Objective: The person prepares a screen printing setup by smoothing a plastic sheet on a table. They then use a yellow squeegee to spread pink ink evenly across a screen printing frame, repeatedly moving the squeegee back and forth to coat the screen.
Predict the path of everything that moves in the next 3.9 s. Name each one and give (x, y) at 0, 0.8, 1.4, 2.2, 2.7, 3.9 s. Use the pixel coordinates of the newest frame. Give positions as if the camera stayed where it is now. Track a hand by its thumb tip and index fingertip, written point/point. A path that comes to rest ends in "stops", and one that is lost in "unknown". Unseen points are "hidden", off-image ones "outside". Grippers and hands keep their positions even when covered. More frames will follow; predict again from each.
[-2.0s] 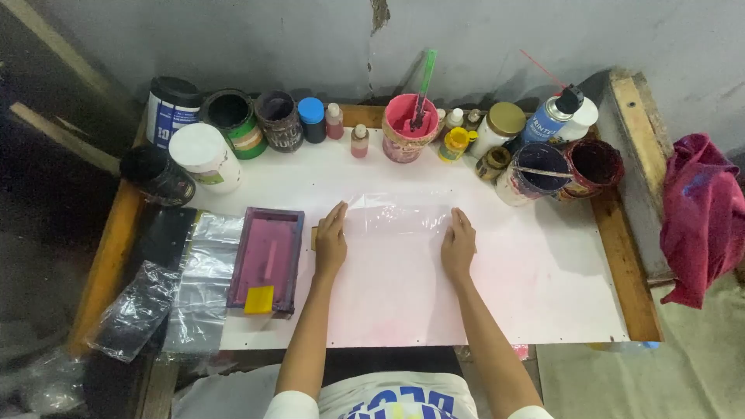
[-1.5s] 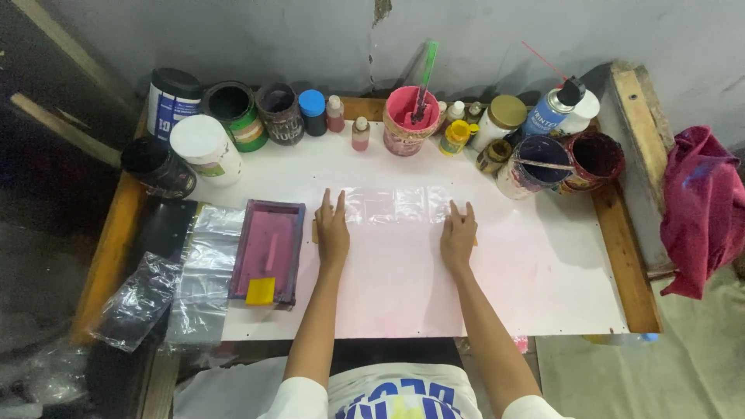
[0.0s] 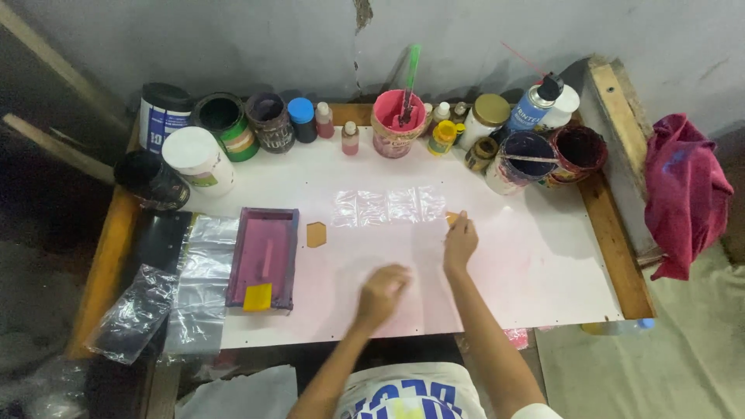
left hand: (408, 279)/(408, 282) (361, 231)/(349, 218) (360, 232)/(348, 221) (355, 232)/(340, 222) (351, 221)/(341, 211) (350, 223)/(338, 212)
right hand: (463, 212)/(452, 230) (430, 224)/(435, 214) (433, 225)/(437, 218) (435, 225)/(448, 219) (414, 211)/(424, 198) (526, 241)/(528, 241)

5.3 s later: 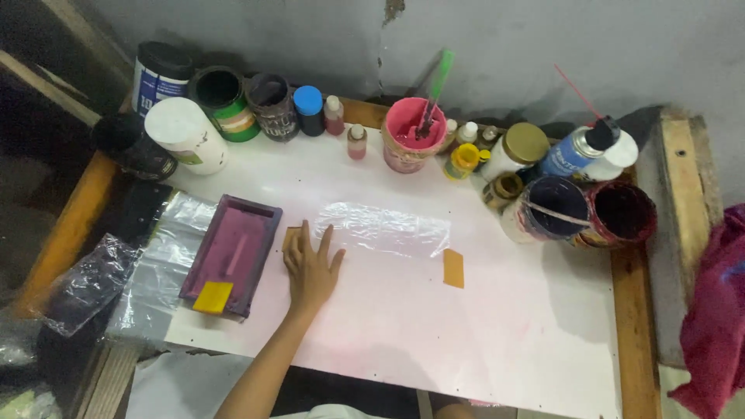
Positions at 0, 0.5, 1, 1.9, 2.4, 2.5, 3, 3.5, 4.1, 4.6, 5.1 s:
clear plastic sheet: (384, 230) (384, 230) (384, 230) (384, 230) (393, 233) stops
left hand: (343, 251)/(331, 229) (342, 249)/(330, 228) (349, 255)/(337, 230) (354, 253)/(336, 230) (340, 230)/(328, 213) (336, 215)/(325, 202) (342, 208)/(339, 209) (335, 210)/(335, 195) (345, 218)/(342, 206) (342, 218)/(335, 213) (342, 217)/(334, 217)
right hand: (415, 364)/(418, 360) (416, 404)/(422, 391) outside (440, 255)/(443, 240) (455, 248)/(463, 238) (463, 240)/(470, 233) (460, 233)/(463, 231) (462, 233)/(462, 231) (461, 242)/(463, 237) (451, 252)/(452, 244) (456, 253)/(457, 243)

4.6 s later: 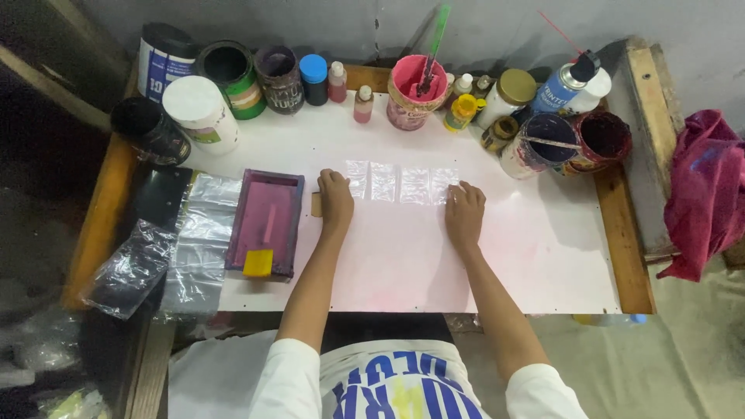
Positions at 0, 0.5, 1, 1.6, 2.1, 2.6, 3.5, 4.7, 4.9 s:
pink screen printing frame: (265, 223) (265, 223) (265, 223) (265, 223) (265, 223) (265, 225) (438, 189) stops
left hand: (346, 180)/(338, 177) (346, 180)/(338, 180) (345, 181)/(349, 176) (335, 187)/(338, 177) (254, 204)/(230, 188) (230, 225)/(236, 231) (429, 212)/(411, 188) (436, 228)/(421, 192) (435, 229)/(420, 194)
right hand: (451, 195)/(451, 188) (456, 195)/(455, 187) (451, 197)/(449, 187) (459, 200)/(456, 188) (406, 201)/(407, 189) (291, 244)/(291, 236) (466, 212)/(464, 205) (471, 202)/(467, 196) (473, 203)/(467, 197)

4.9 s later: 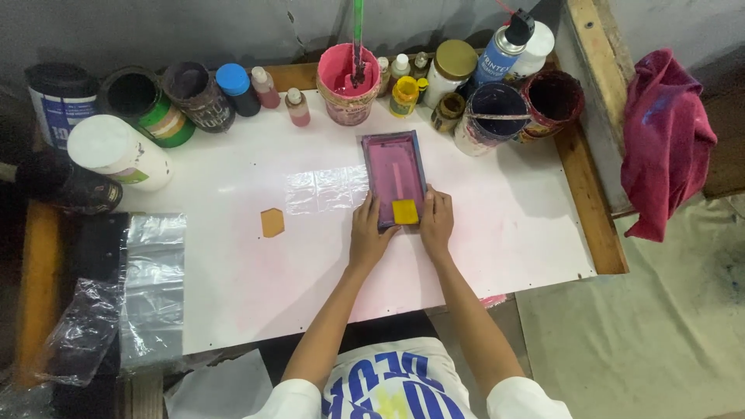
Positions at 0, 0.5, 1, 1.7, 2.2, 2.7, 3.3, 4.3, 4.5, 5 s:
green-handled spatula: (357, 38) (357, 38) (357, 38) (365, 70) (380, 69) (445, 146) (419, 200) (420, 197) (391, 145) (346, 104)
left hand: (400, 225)/(378, 191) (401, 226)/(372, 187) (399, 233)/(362, 196) (399, 233)/(367, 195) stops
right hand: (432, 192)/(428, 184) (437, 193)/(431, 186) (390, 104)/(400, 93) (356, 42)/(376, 47) (413, 45)/(401, 55) (497, 143)/(477, 143) (422, 217)/(419, 214) (425, 216)/(419, 217) (399, 163)/(395, 164) (388, 99)/(386, 74)

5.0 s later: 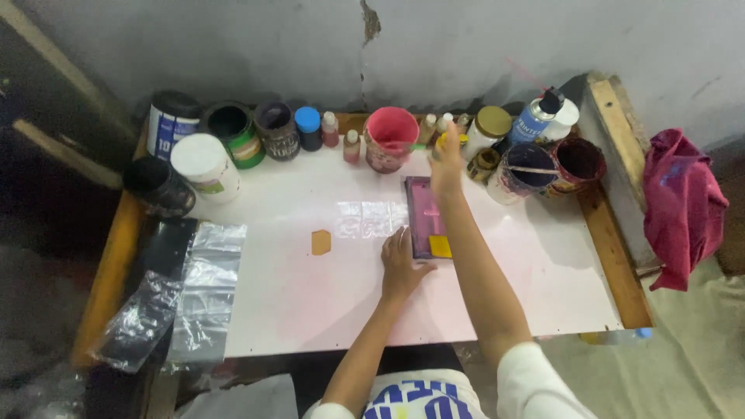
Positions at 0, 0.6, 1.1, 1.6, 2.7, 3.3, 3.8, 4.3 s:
yellow squeegee: (440, 246) (440, 246) (440, 246) (440, 245) (438, 213) (430, 203) (434, 191) (439, 218)
left hand: (437, 268)/(409, 229) (411, 250)/(397, 228) (417, 249)/(407, 235) (429, 253)/(412, 230) (450, 257)/(415, 222) (449, 255)/(415, 223) (448, 255)/(414, 222) (427, 245)/(403, 224)
right hand: (446, 140)/(442, 122) (484, 224)/(436, 220) (441, 255)/(450, 243) (442, 263)/(440, 246) (436, 210)/(435, 205) (429, 202)/(424, 199) (435, 193)/(436, 185) (443, 216)/(433, 209)

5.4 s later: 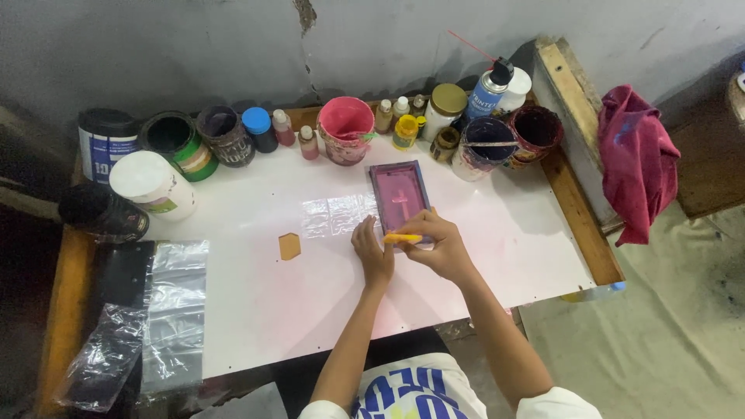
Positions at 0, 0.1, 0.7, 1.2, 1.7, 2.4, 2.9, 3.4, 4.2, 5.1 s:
yellow squeegee: (403, 237) (403, 239) (405, 232) (405, 190) (398, 190) (398, 196) (406, 222) (399, 190) (404, 194) (408, 222)
left hand: (387, 234)/(374, 218) (387, 233)/(375, 218) (390, 233)/(376, 217) (425, 244)/(386, 212) stops
right hand: (398, 247)/(394, 233) (397, 247)/(394, 235) (407, 241)/(402, 216) (405, 194)/(402, 187) (404, 191)/(397, 187) (407, 201)/(398, 194) (416, 229)/(406, 222) (405, 195)/(397, 189) (413, 200)/(404, 197) (417, 227)/(408, 222)

